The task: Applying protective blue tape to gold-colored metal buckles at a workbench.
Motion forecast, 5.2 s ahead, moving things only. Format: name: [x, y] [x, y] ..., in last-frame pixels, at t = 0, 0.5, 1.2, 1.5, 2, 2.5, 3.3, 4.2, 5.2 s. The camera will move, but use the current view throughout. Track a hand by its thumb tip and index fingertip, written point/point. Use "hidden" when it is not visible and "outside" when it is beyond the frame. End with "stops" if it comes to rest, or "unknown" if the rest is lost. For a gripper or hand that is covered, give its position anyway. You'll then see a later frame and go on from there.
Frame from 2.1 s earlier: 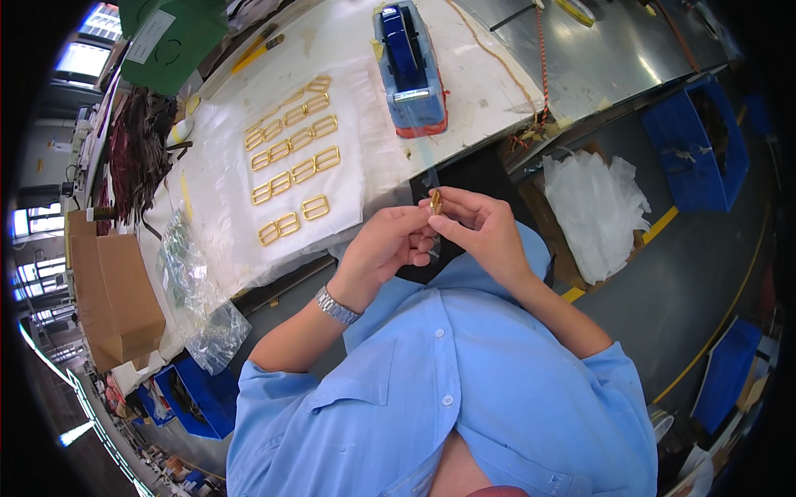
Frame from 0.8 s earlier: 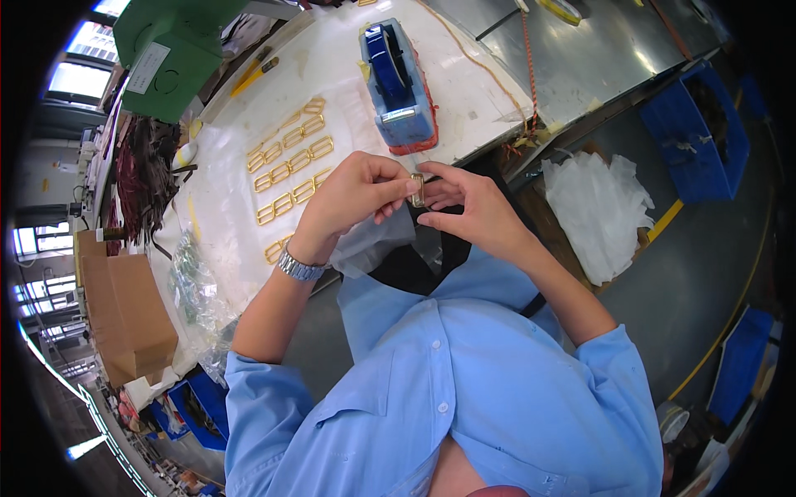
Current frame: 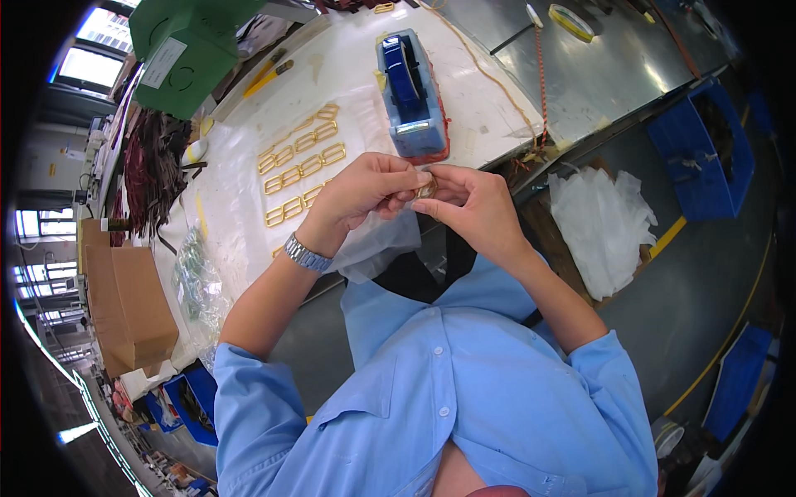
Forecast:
gold metal buckle: [425, 188] [420, 182] [419, 161] [414, 155] [428, 226] [344, 175] [369, 160] stops
gold metal buckle: [337, 183] [337, 183] [337, 183] [337, 183] [337, 183] [337, 183] [339, 183] [396, 95] [415, 226]
left hand: [426, 172]/[416, 193] [426, 205]/[422, 196] [419, 155]/[425, 170] [415, 148]/[418, 168] [415, 220]/[417, 213] [330, 165]/[332, 161] [335, 196]/[333, 191] [385, 86]/[393, 98] [406, 228]/[410, 228]
right hand: [419, 207]/[420, 172] [418, 191]/[418, 174] [427, 172]/[419, 166] [412, 170]/[404, 169] [433, 244]/[428, 213] [386, 231]/[377, 179] [463, 151]/[457, 135] [413, 116]/[419, 119] [438, 243]/[433, 246]

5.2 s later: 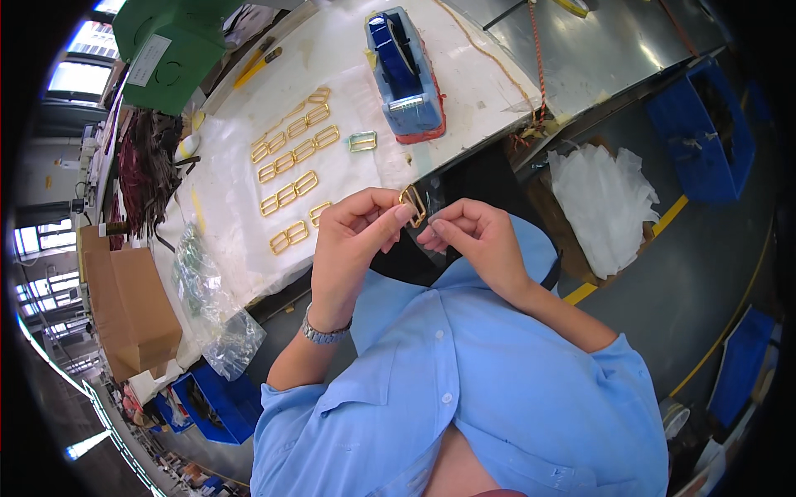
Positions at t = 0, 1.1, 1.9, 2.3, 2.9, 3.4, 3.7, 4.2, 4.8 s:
gold metal buckle: [413, 205] [431, 213] [432, 221] [428, 218] [426, 210] [426, 202] [425, 196] [419, 176] [418, 166]
strip of translucent blue tape: [423, 174] [422, 164] [422, 164] [421, 161] [420, 155] [424, 154] [421, 151] hidden hidden
left hand: [404, 208]/[408, 208] [430, 217]/[431, 218] [428, 215]/[433, 217] [421, 209]/[426, 219] [422, 191]/[426, 208] [419, 188]/[429, 207] [419, 225]/[417, 208] [416, 181]/[418, 190] [418, 156]/[409, 175]
right hand: [438, 222]/[433, 226] [435, 231]/[423, 225] [441, 244]/[429, 233] [436, 243]/[438, 217] [423, 230]/[426, 183] [422, 224]/[423, 184] [424, 212]/[419, 187] [428, 205]/[415, 188] [418, 190]/[414, 138]

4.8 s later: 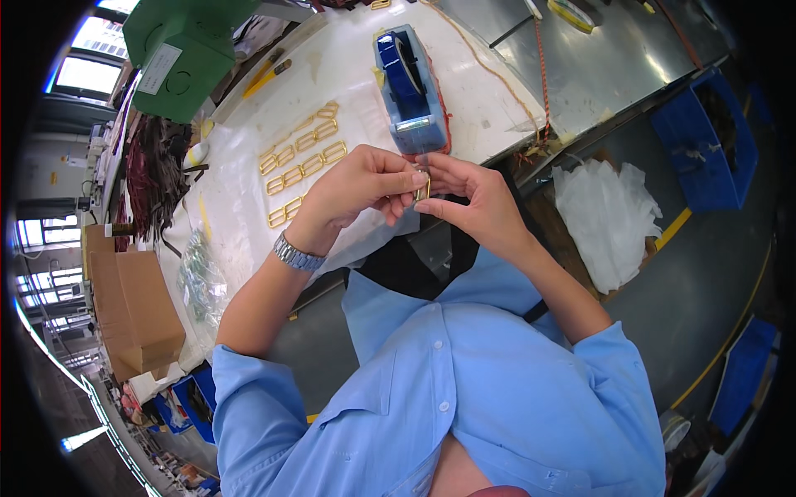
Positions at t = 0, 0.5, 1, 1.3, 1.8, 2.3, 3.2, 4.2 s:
gold metal buckle: [422, 185] [420, 173] [423, 168] [422, 153] [421, 143] [435, 230] [371, 155] [367, 158]
left hand: [422, 174]/[413, 193] [411, 160]/[410, 183] [422, 190]/[421, 181] [420, 165]/[423, 159] [424, 145]/[430, 158] [425, 246]/[428, 208] [370, 169]/[368, 147] [404, 73]/[395, 49]
right hand: [421, 208]/[418, 156] [416, 194]/[418, 165] [421, 175]/[420, 163] [433, 159]/[421, 161] [423, 164]/[416, 155] [447, 246]/[443, 216] [465, 170]/[460, 143] [439, 232]/[441, 232]

